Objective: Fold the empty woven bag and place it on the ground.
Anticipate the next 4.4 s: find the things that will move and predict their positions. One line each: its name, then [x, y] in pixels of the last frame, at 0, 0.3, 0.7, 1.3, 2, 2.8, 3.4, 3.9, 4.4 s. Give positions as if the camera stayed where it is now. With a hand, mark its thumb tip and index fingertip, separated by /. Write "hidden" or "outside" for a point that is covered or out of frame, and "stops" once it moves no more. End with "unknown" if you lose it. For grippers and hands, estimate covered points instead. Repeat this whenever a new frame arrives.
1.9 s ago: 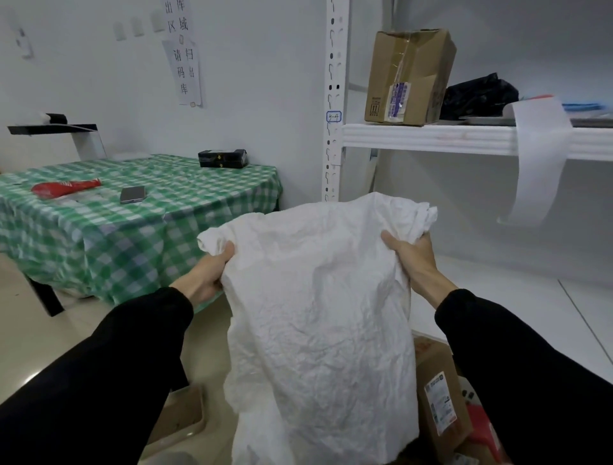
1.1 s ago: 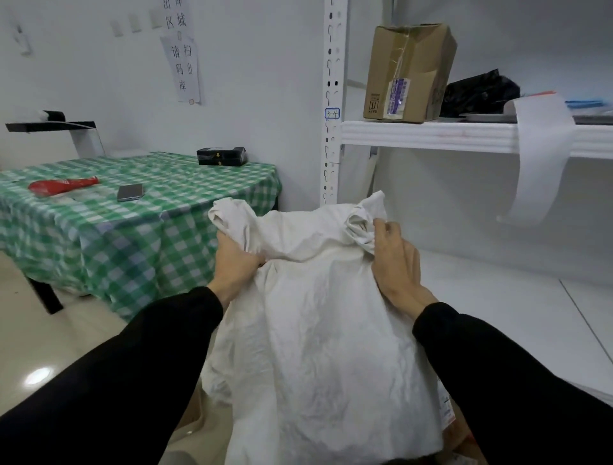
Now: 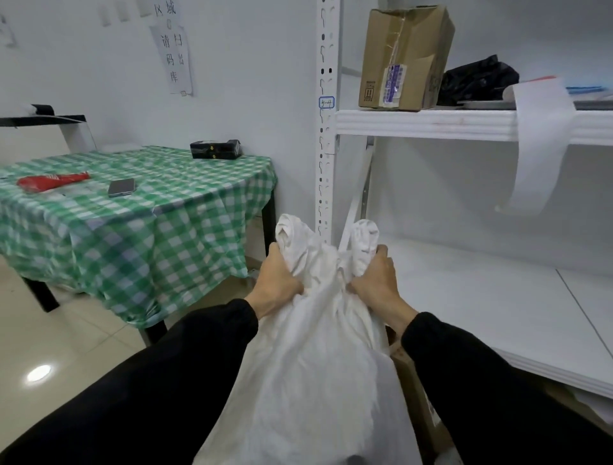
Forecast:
white woven bag: [316, 355] [326, 350] [329, 357] [299, 325] [283, 322] [289, 326] [293, 312] [303, 297] [312, 288]
left hand: [305, 288]/[291, 249] [328, 280]/[331, 248] [335, 253]/[341, 257] [267, 227]/[261, 232] [219, 247]/[214, 254] unknown
right hand: [345, 275]/[368, 252] [330, 260]/[353, 245] [330, 277]/[332, 270] [304, 302]/[338, 260] [334, 315]/[359, 283] [366, 325]/[365, 315] [326, 331]/[342, 315] [358, 301]/[388, 280] [370, 305]/[371, 307]

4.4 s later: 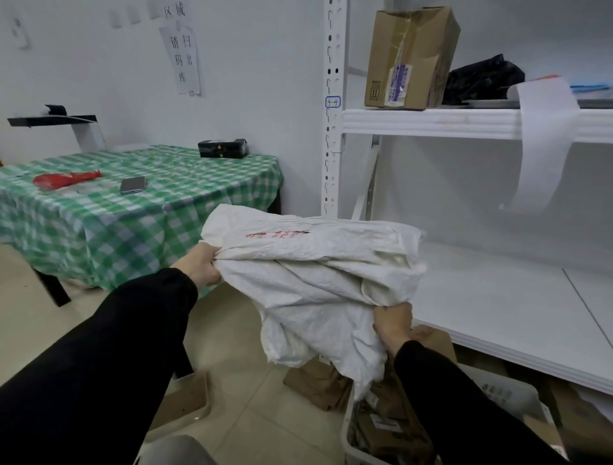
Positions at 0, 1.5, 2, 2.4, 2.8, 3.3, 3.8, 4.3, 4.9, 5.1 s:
white woven bag: [318, 283] [317, 321] [307, 336] [309, 340] [308, 335] [311, 335] [318, 337] [312, 325] [296, 290] [299, 281]
left hand: [222, 256]/[237, 250] [320, 299]/[304, 267] [269, 279]/[264, 268] [265, 294]/[273, 277] [278, 274]/[268, 272] [274, 278]/[265, 272] [317, 280]/[292, 256] [322, 264]/[320, 262] [292, 256]/[281, 259] [293, 250]/[285, 255]
right hand: [375, 300]/[375, 303] [335, 289]/[347, 267] [352, 273]/[376, 272] [342, 261]/[372, 259] [339, 290]/[373, 277] [349, 285]/[378, 276] [345, 282]/[352, 259] [316, 298]/[341, 252] [327, 338]/[348, 313] [324, 354]/[323, 338]

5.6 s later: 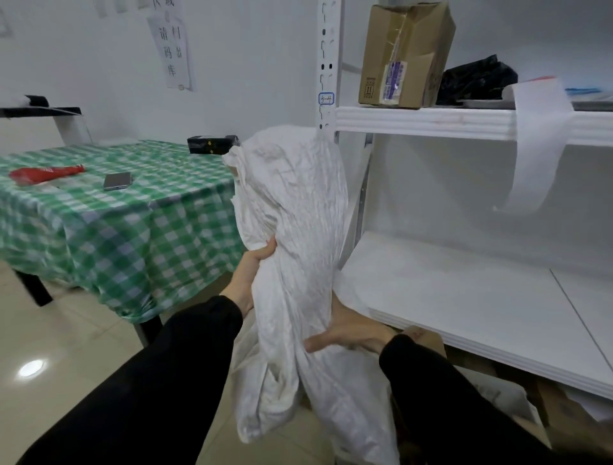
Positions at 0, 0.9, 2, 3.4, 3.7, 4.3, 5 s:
white woven bag: [297, 283] [296, 288] [314, 316] [354, 306] [345, 295] [320, 284] [295, 259]
left hand: [280, 240]/[292, 238] [285, 231]/[297, 233] [313, 312]/[320, 292] [303, 358]/[293, 335] [329, 307]/[331, 334] [282, 283]/[297, 292] [298, 290]/[299, 267]
right hand: [300, 348]/[312, 280] [290, 329]/[295, 305] [308, 286]/[322, 265] [372, 295]/[383, 283] [358, 295]/[373, 287] [346, 302]/[355, 300] [330, 292]/[322, 256]

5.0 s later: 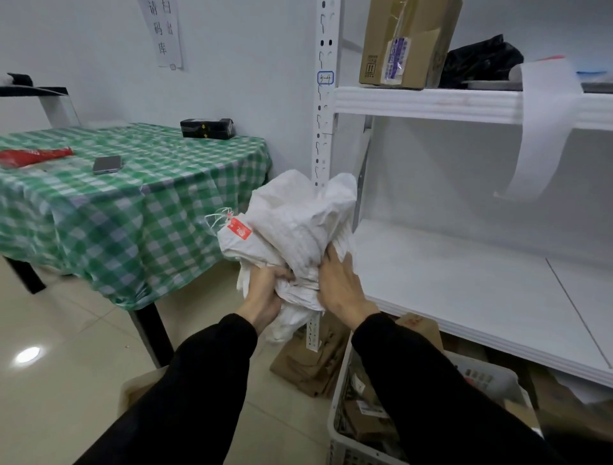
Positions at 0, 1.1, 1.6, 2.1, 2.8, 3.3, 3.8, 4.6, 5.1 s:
white woven bag: [292, 244] [290, 276] [308, 282] [312, 271] [280, 294] [270, 354] [265, 394] stops
left hand: [295, 276]/[295, 253] [265, 271]/[276, 267] [290, 263]/[296, 266] [292, 259]/[303, 259] [264, 294]/[268, 297] [258, 356]/[250, 355] [254, 394]/[242, 397] [266, 414]/[265, 375] [265, 420]/[263, 376]
right hand: [328, 278]/[320, 241] [319, 247]/[321, 265] [316, 307]/[302, 312] [341, 295]/[330, 298] [298, 290]/[300, 293] [288, 356]/[309, 346] [282, 394]/[300, 387] [271, 396]/[298, 362] [274, 395]/[276, 362]

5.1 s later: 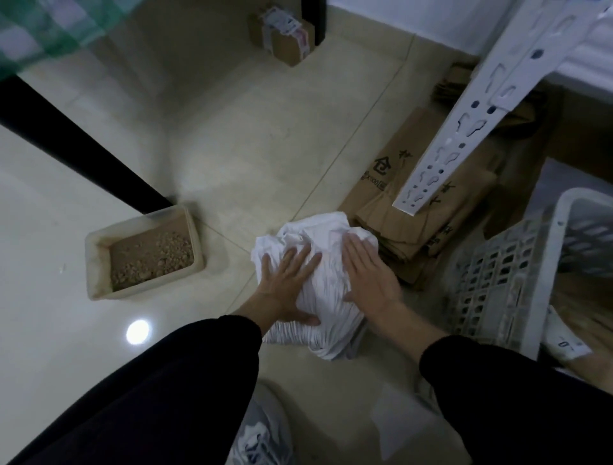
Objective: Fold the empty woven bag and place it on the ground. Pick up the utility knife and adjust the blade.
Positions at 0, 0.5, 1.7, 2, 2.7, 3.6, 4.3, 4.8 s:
white woven bag: [314, 283] [326, 285] [341, 428] hidden hidden hidden hidden hidden
left hand: [320, 320]/[315, 250] [317, 329]/[317, 253] [314, 321]/[312, 264] [321, 375]/[321, 342] outside/[456, 462] outside outside outside
right hand: [337, 287]/[343, 236] [350, 321]/[352, 249] [347, 314]/[349, 276] [381, 393]/[375, 372] outside outside outside outside

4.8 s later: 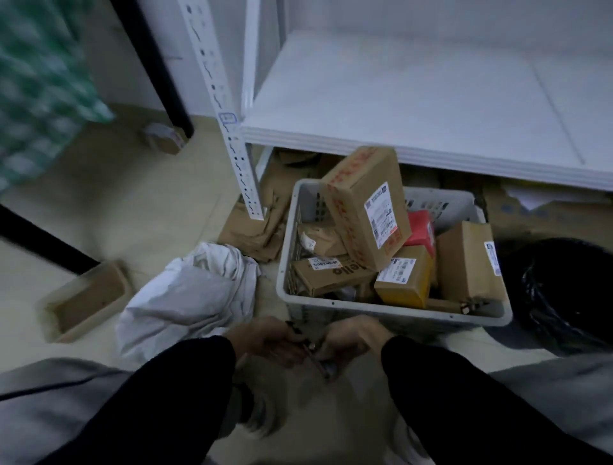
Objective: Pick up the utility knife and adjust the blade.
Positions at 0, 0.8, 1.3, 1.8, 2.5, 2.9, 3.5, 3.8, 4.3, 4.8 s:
black and silver utility knife: [311, 350] [265, 139] [291, 139] [291, 135] [283, 148] [282, 146] [290, 146] [298, 152] [353, 135] [388, 103]
left hand: [303, 344]/[302, 353] [262, 133]/[266, 134] [283, 127]/[294, 128] [286, 127]/[301, 130] [271, 130]/[286, 134] [270, 126]/[285, 133] [276, 136]/[283, 136] [292, 145]/[268, 134] [344, 132]/[342, 128] [366, 95]/[369, 100]
right hand: [316, 358]/[318, 367] [258, 139]/[263, 164] [292, 131]/[291, 159] [296, 134]/[294, 161] [284, 154]/[277, 164] [285, 160]/[274, 161] [290, 173]/[296, 158] [304, 166]/[312, 161] [360, 137]/[359, 136] [398, 103]/[398, 99]

